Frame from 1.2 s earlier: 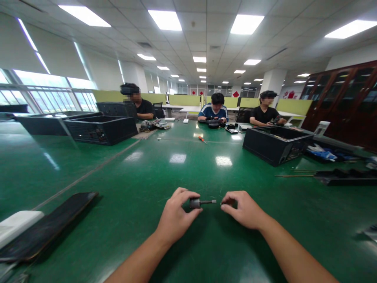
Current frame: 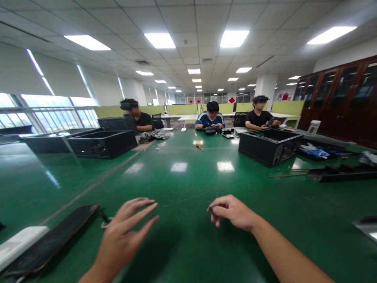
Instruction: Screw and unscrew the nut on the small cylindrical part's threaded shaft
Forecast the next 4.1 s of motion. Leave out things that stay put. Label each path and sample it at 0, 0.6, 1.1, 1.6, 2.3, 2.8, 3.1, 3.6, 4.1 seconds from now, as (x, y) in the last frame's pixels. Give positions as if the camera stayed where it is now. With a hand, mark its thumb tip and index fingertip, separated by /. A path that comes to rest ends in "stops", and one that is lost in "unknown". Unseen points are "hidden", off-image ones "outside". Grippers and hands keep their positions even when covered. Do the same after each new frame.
small metal cylinder with threaded shaft: (107, 222) (107, 222) (107, 222) (138, 211) (172, 198) (199, 213) stops
small dark nut: (210, 209) (132, 192) hidden hidden hidden (207, 212) (211, 215) (211, 215) (214, 213)
left hand: (155, 220)/(159, 207) (150, 192)/(145, 184) unknown
right hand: (210, 210)/(207, 215) (223, 190)/(217, 189) (220, 204)/(216, 196) (221, 208)/(215, 197) (219, 208)/(215, 193) (215, 223)/(207, 204) (211, 218)/(210, 217) (210, 216)/(209, 218) (213, 216)/(212, 216)

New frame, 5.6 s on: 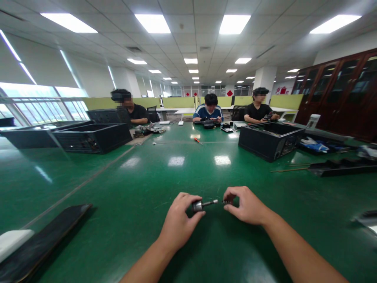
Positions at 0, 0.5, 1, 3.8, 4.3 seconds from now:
small metal cylinder with threaded shaft: (199, 206) (154, 193) (111, 222) (113, 218) (122, 206)
small dark nut: (226, 203) (228, 200) (216, 201) hidden (117, 203)
left hand: (201, 211)/(203, 201) (157, 197)/(153, 184) (123, 217)/(115, 197) (114, 207)/(108, 201) (131, 208)/(127, 199)
right hand: (226, 207)/(224, 205) (227, 205)/(226, 202) (218, 206)/(214, 206) (221, 203)/(216, 200) (222, 200)/(216, 188)

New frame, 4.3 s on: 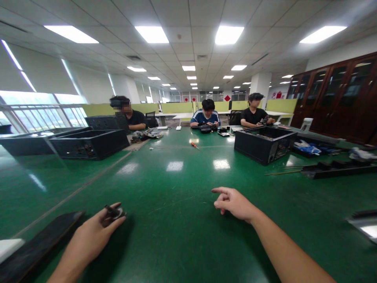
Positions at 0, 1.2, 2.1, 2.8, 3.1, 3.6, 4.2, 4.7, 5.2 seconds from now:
small metal cylinder with threaded shaft: (117, 213) (196, 216) (195, 214) (192, 212) (192, 211) (186, 204) (122, 211) (116, 220) (116, 220)
small dark nut: (111, 210) (206, 213) (208, 213) (213, 209) (215, 208) (219, 202) (224, 196) (209, 202) (177, 193)
left hand: (125, 214)/(121, 206) (198, 222)/(204, 212) (196, 220)/(202, 210) (193, 218)/(198, 208) (194, 218)/(198, 207) (191, 207)/(190, 196) (132, 209)/(126, 199) (170, 213)/(168, 191) (173, 199)/(176, 192)
right hand: (215, 204)/(210, 192) (204, 218)/(201, 216) (209, 217)/(205, 213) (211, 214)/(208, 211) (214, 213)/(210, 209) (218, 192)/(223, 206) (216, 198)/(221, 203) (208, 200)/(208, 211) (207, 206)/(202, 215)

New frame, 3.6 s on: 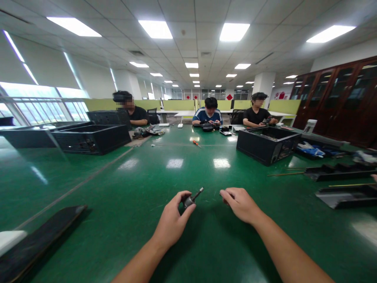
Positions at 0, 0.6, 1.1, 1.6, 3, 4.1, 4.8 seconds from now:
small metal cylinder with threaded shaft: (190, 202) (125, 206) (120, 216) (120, 216) (129, 207) (198, 217) (196, 217)
small dark nut: (222, 201) (227, 195) (212, 200) (181, 190) hidden (208, 216) (208, 216)
left hand: (194, 204)/(193, 194) (134, 205)/(128, 195) (174, 210)/(172, 188) (177, 197)/(180, 189) (139, 206)/(132, 191) (199, 223)/(204, 215) (199, 224)/(203, 214)
right hand: (221, 191)/(226, 204) (218, 196)/(224, 202) (212, 198)/(212, 209) (211, 204)/(205, 213) (208, 214)/(203, 210) (206, 223)/(204, 219) (207, 219)/(206, 220)

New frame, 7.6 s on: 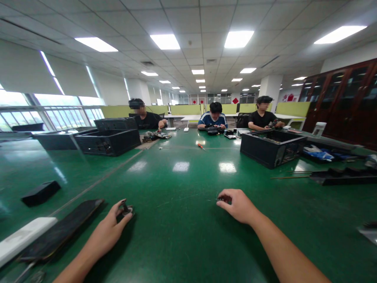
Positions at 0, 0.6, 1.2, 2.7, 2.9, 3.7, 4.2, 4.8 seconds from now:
small dark nut: (223, 199) (212, 207) (112, 197) (122, 201) (122, 201) (125, 201) (126, 201) (124, 208)
left hand: (132, 210)/(126, 199) (216, 213)/(219, 204) (117, 200)/(115, 193) (126, 205)/(126, 196) (126, 206)/(125, 196) unknown
right hand: (218, 203)/(218, 201) (211, 205)/(207, 221) (217, 194)/(212, 205) (214, 197)/(212, 208) (213, 198)/(212, 211) (212, 202)/(215, 215) (212, 204)/(215, 215) (213, 206)/(213, 213)

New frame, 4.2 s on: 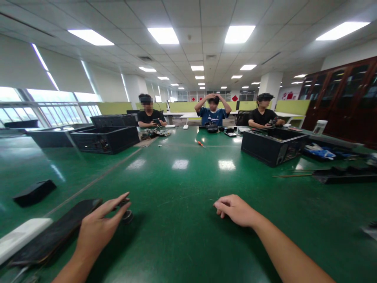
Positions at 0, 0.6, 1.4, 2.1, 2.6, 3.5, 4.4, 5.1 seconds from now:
small metal cylinder with threaded shaft: (127, 215) (126, 216) (199, 205) (202, 216) (201, 215) (198, 211) (193, 204) (111, 219)
small dark nut: (124, 201) (122, 208) (206, 203) (210, 216) (210, 214) (216, 210) (226, 206) (229, 203)
left hand: (129, 205)/(127, 194) (128, 207)/(127, 201) (200, 210)/(205, 201) (203, 223)/(208, 212) (201, 220)/(206, 210) (200, 216)/(204, 207) (197, 210)/(197, 200) (119, 217)/(116, 197)
right hand: (214, 203)/(217, 214) (215, 206)/(215, 213) (220, 216)/(211, 196) (209, 212)/(212, 225) (211, 215)/(210, 218) (215, 213)/(213, 213) (225, 213)/(223, 209) (228, 209)/(225, 206)

